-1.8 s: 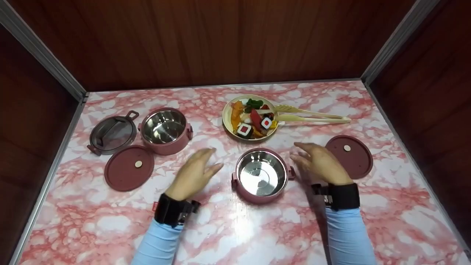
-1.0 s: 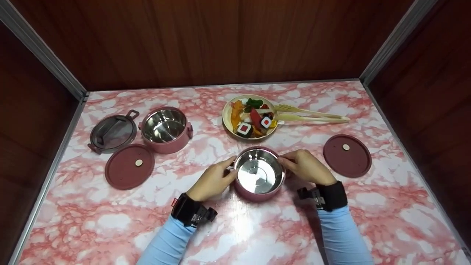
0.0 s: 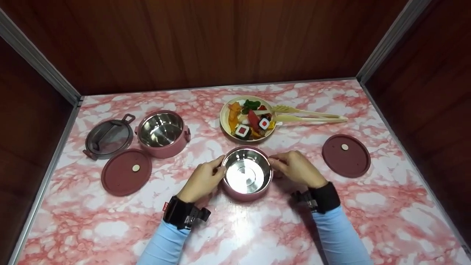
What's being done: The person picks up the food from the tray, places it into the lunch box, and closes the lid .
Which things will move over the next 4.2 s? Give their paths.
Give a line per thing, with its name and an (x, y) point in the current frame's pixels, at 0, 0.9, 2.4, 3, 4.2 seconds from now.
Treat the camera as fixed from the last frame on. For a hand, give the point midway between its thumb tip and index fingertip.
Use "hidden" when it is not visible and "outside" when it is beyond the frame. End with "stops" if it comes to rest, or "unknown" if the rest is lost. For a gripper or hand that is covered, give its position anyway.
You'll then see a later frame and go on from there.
cream plastic tongs: (307, 115) (302, 114) (290, 134) (292, 132) (273, 165)
toy maki sushi roll: (264, 124) (264, 124) (264, 124) (266, 122) (238, 168)
right hand: (272, 157) (314, 115) (305, 141) (309, 138) (289, 166)

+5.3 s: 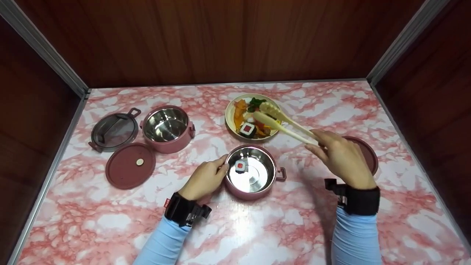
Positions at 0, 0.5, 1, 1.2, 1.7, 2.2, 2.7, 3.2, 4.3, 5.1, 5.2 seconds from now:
cream plastic tongs: (294, 130) (284, 140) (284, 139) (283, 139) (283, 140) (280, 141) (287, 139) (289, 160) (285, 169) (282, 170) (281, 170)
toy maki sushi roll: (247, 130) (247, 130) (247, 130) (247, 130) (247, 130) (247, 130) (253, 128) (251, 152) (249, 163) stops
right hand: (311, 138) (299, 145) (299, 142) (298, 142) (298, 145) (294, 147) (303, 146) (311, 164) (304, 173) (300, 175) (298, 175)

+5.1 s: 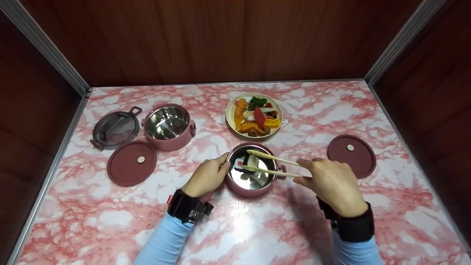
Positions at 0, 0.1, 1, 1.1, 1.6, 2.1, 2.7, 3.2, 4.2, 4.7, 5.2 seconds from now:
cream plastic tongs: (283, 166) (281, 166) (283, 158) (285, 150) (303, 126) (288, 131) (286, 132) (287, 132) (289, 134) (297, 135) (291, 170)
red toy tuna nigiri: (259, 117) (259, 117) (259, 117) (259, 117) (259, 117) (259, 117) (259, 116) (259, 115) (258, 116) (261, 116) (248, 169)
left hand: (234, 154) (233, 154) (233, 154) (234, 154) (233, 154) (233, 154) (233, 155) (238, 157) (243, 164) stops
right hand: (300, 171) (299, 171) (299, 158) (303, 154) (320, 135) (304, 138) (302, 137) (303, 138) (303, 139) (316, 143) (313, 171)

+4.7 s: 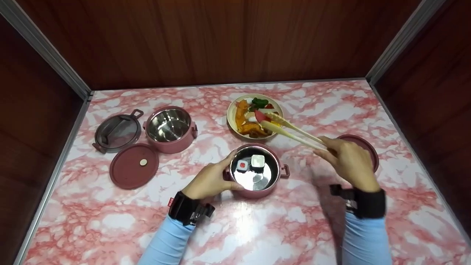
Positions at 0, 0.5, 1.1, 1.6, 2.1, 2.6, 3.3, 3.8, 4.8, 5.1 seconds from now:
cream plastic tongs: (299, 136) (293, 171) (285, 172) (292, 158) (298, 136) (293, 129) (299, 130) (307, 130) (310, 131) (307, 144)
red toy tuna nigiri: (262, 118) (250, 170) (246, 176) stops
small dark toy sushi: (273, 116) (273, 116) (273, 116) (273, 116) (273, 116) (273, 116) (273, 117) (278, 113) (275, 115) (263, 128)
right hand: (318, 144) (315, 172) (302, 171) (313, 157) (315, 140) (310, 135) (315, 139) (320, 136) (328, 138) (329, 151)

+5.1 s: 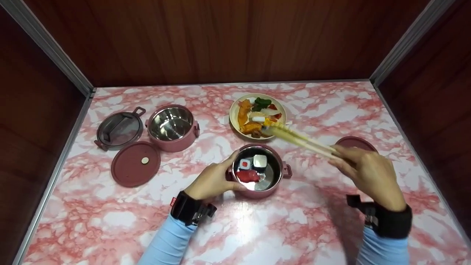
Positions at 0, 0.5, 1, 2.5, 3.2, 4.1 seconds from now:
cream plastic tongs: (311, 145) (295, 162) (284, 156) (287, 164) (297, 132) (288, 141)
small dark toy sushi: (266, 129) (256, 156) (247, 159) (248, 184) stops
right hand: (333, 153) (318, 164) (303, 154) (308, 166) (315, 140) (303, 146)

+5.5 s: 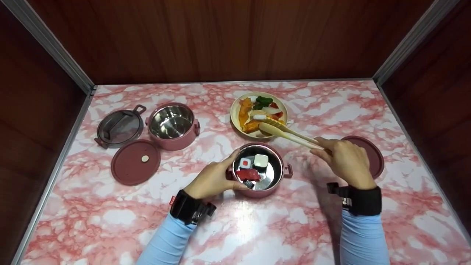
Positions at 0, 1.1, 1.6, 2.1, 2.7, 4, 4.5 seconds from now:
cream plastic tongs: (298, 138) (304, 177) (299, 177) (302, 140) (293, 132) (283, 127) (270, 112)
brown toy meatball: (265, 131) (263, 174) (260, 179) (258, 184) stops
right hand: (316, 143) (325, 179) (321, 180) (326, 147) (310, 139) (298, 130) (289, 103)

